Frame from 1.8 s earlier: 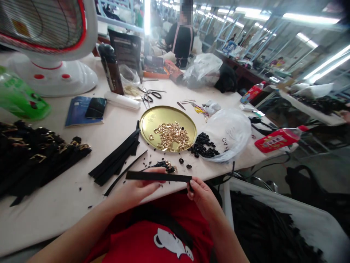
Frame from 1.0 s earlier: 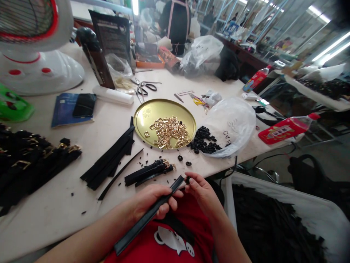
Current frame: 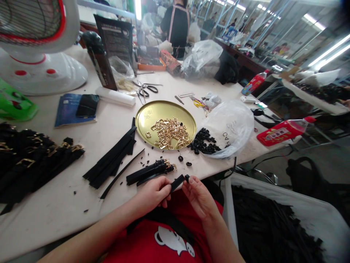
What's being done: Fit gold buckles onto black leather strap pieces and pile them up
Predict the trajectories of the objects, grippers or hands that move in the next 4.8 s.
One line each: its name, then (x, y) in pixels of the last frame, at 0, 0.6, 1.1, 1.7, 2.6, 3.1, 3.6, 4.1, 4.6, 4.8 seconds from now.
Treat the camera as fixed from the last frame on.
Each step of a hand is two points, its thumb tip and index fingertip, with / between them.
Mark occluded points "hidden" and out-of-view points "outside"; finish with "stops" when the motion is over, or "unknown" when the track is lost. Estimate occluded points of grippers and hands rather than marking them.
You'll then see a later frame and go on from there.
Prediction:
black leather strap: (171, 188) (175, 193) (174, 185) (157, 165) (157, 169) (162, 177) (163, 178) (169, 182) (175, 185) (174, 184)
black keeper loop: (187, 178) (181, 190) hidden hidden hidden hidden hidden hidden hidden hidden
gold buckle: hidden hidden hidden (178, 146) (166, 171) (168, 180) (171, 184) (182, 178) (170, 185) (169, 185)
left hand: (173, 186)/(172, 191) (171, 194)/(169, 201) (172, 192)/(175, 185) (159, 168)/(157, 174) (164, 173)/(163, 174) (167, 181)/(163, 184) (171, 182)/(166, 187) (170, 186)/(167, 195) (171, 191)/(171, 192) (172, 188)/(168, 194)
right hand: (189, 180)/(190, 181) (182, 193)/(183, 187) (180, 183)/(181, 187) (182, 145)/(183, 145) (167, 173)/(167, 173) (168, 183)/(172, 181) (172, 186)/(173, 181) (184, 181)/(184, 174) (173, 185)/(173, 183) (174, 184)/(172, 184)

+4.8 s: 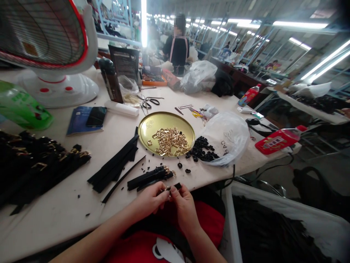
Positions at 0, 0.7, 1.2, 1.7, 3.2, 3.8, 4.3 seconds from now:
black leather strap: (172, 188) (172, 194) (177, 191) (174, 187) (176, 194) (176, 200) (176, 199)
gold buckle: (168, 188) (166, 196) (171, 192) (170, 191) (173, 201) (172, 206) (171, 198)
left hand: (171, 192)/(167, 198) (170, 200)/(163, 206) (176, 196)/(167, 200) (172, 192)/(167, 197) (173, 196)/(171, 206) (173, 206)/(169, 213) (172, 201)/(167, 206)
right hand: (173, 188)/(171, 189) (171, 196)/(171, 201) (174, 195)/(173, 195) (177, 187)/(175, 194) (175, 198)/(175, 199) (174, 204)/(174, 205) (175, 203)/(174, 205)

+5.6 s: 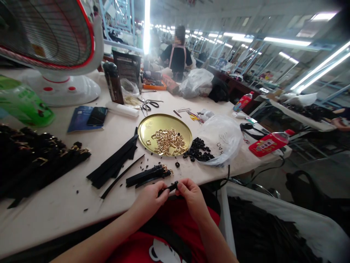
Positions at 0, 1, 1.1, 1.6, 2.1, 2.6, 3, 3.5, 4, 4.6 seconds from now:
black leather strap: (168, 188) (165, 192) (165, 194) (165, 205) (167, 204) (167, 204) (165, 208) (166, 210) (165, 211) (166, 216)
gold buckle: (176, 185) (172, 192) (173, 193) (173, 202) hidden hidden hidden hidden hidden hidden
left hand: (169, 189)/(169, 195) (171, 192)/(168, 189) (170, 195)/(166, 195) (167, 212)/(168, 207) (167, 209)/(169, 204) (167, 208)/(170, 206) (166, 212)/(168, 206) (168, 213)/(171, 206) (164, 211)/(167, 204) (164, 221)/(170, 210)
right hand: (178, 184)/(178, 186) (173, 194)/(173, 196) (173, 195)/(174, 198) (171, 201)/(172, 198) (172, 204)/(173, 203) (173, 200)/(175, 201) (171, 204)/(173, 205) (172, 207)/(172, 208) (168, 212)/(170, 210) (170, 217)/(169, 217)

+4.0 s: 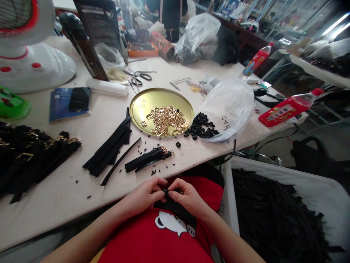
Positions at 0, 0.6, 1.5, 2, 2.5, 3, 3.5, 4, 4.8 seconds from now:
black leather strap: (166, 194) (168, 196) (167, 193) (165, 193) (163, 192) (155, 159) hidden hidden (53, 185)
gold buckle: hidden hidden hidden hidden (175, 188) hidden hidden hidden (84, 160)
bunch of buckled black straps: (148, 159) (148, 159) (148, 159) (148, 159) (148, 159) (154, 157) (139, 152) (62, 155) (47, 167)
bunch of plain black straps: (109, 146) (109, 146) (109, 146) (109, 146) (109, 146) (109, 146) (109, 146) (109, 146) (136, 159)
left hand: (165, 193)/(168, 186) (166, 203)/(171, 191) (163, 194)/(164, 198) (163, 199)/(162, 202) (161, 198)/(162, 202) (155, 166)/(154, 157) (118, 156)/(125, 145) (83, 158)/(74, 145) (131, 141)/(131, 136)
right hand: (170, 194)/(171, 192) (172, 199)/(171, 198) (172, 193)/(172, 191) (171, 192)/(172, 191) (171, 195)/(171, 190) (166, 160)/(167, 153) (164, 159)/(166, 150) (160, 161)/(158, 155) (158, 163)/(155, 160)

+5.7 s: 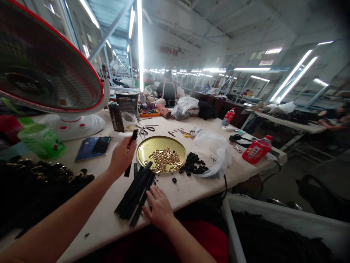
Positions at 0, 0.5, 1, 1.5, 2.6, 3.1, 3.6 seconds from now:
black leather strap: (131, 152) (134, 226) outside (153, 222) (152, 246) (144, 256) (136, 244)
black keeper loop: (174, 180) (174, 180) (174, 181) (169, 201) (159, 235) hidden hidden
left hand: (135, 142)/(136, 139) (156, 199)/(162, 199) (154, 243)/(165, 217) (159, 220)/(160, 218) (151, 251)/(153, 257) outside/(149, 260) outside/(132, 242)
right hand: (144, 209)/(146, 192) (178, 214)/(174, 203) (176, 184)/(174, 184) (170, 200)/(166, 205) (164, 236)/(164, 232) unknown

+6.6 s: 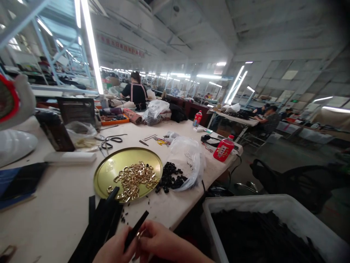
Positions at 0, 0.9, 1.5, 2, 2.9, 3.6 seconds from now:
black leather strap: hidden (149, 230) (151, 227) (155, 228) (158, 236) (159, 246)
gold buckle: (139, 235) (155, 239) (159, 230) (150, 232) (156, 246) (158, 258)
right hand: (134, 249)/(132, 241) (155, 240)/(152, 232) (161, 230)/(161, 227) (153, 232)/(153, 230) (157, 238)/(159, 243) (161, 244)/(163, 254)

